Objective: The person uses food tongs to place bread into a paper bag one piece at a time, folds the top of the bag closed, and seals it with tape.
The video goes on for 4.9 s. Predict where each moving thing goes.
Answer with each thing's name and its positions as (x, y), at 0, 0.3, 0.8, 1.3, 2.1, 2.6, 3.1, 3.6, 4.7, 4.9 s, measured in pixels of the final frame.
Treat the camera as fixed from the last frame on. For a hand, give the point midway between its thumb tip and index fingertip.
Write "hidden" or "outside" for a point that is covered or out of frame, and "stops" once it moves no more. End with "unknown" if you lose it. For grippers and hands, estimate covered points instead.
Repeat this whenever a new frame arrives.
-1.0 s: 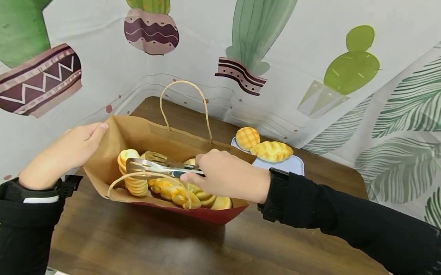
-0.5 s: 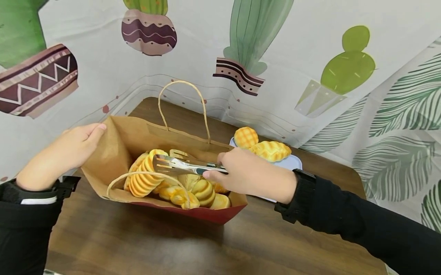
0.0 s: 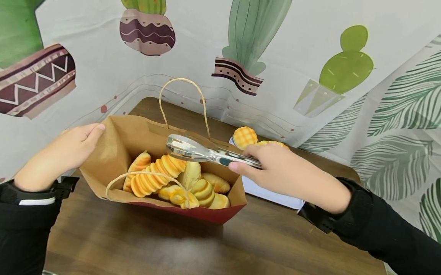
metal food tongs: (219, 157) (243, 150) (278, 161) (307, 179) (293, 198) (285, 189) (284, 184) (286, 186) (305, 179) (308, 179)
long braided bread: (271, 144) (271, 144) (271, 144) (271, 144) (271, 144) (271, 144) (271, 144) (271, 149) (277, 126) (272, 124)
right hand: (235, 168) (256, 166) (288, 178) (305, 188) (288, 202) (280, 193) (278, 187) (282, 189) (303, 188) (306, 190)

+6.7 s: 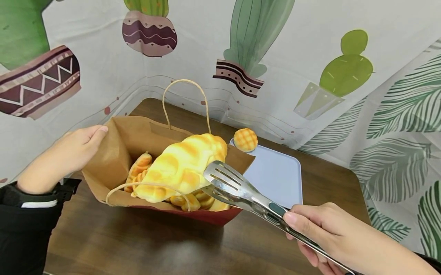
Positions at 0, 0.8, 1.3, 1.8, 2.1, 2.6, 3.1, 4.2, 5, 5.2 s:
metal food tongs: (274, 212) (281, 195) (297, 190) (307, 189) (301, 188) (284, 188) (267, 189) (255, 169) (265, 173) (270, 174)
long braided bread: (182, 167) (180, 170) (184, 195) stops
round crosshatched bun: (245, 140) (245, 140) (245, 140) (245, 140) (245, 140) (245, 140) (245, 140) (246, 138) (248, 135) (251, 131)
right hand: (288, 229) (282, 203) (298, 199) (307, 197) (299, 195) (281, 194) (265, 193) (252, 175) (263, 178) (269, 179)

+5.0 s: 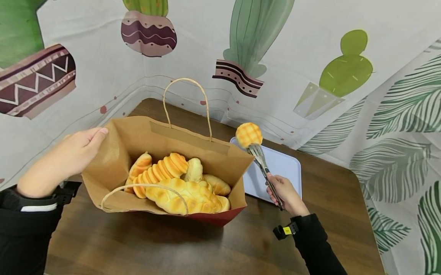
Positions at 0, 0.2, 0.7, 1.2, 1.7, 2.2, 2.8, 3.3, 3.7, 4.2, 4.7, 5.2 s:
metal food tongs: (265, 173) (270, 174) (283, 176) (294, 194) (290, 198) (275, 179) (246, 171) (236, 170) (232, 172) (240, 170) (258, 165) (277, 174)
round crosshatched bun: (249, 135) (252, 131) (256, 120) (247, 128) (223, 151) (214, 159) (220, 172) stops
right hand: (263, 179) (269, 180) (281, 185) (297, 210) (304, 218) (297, 196) (265, 180) (257, 171) (248, 161) (258, 172) (277, 174) (292, 184)

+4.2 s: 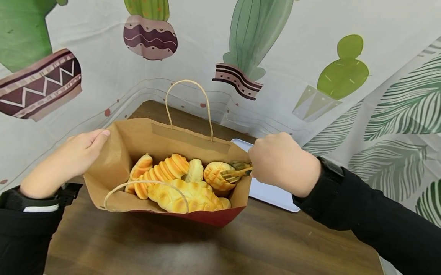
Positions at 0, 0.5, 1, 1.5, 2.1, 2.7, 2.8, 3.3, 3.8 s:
metal food tongs: (239, 170) (257, 165) (276, 174) (295, 175) (322, 185) (322, 201) (321, 202) (318, 204) (319, 205)
right hand: (257, 172) (275, 174) (290, 184) (306, 190) (324, 197) (324, 206) (324, 207) (317, 211) (318, 204)

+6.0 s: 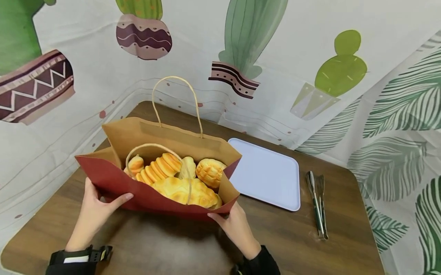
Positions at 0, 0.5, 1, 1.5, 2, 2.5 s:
red paper bag: (161, 172) (146, 166) (153, 152) (166, 134) (176, 119) hidden
left hand: (116, 182) (103, 173) (108, 153) (124, 133) (137, 118) unknown
right hand: (211, 203) (199, 192) (197, 179) (203, 160) (208, 145) unknown

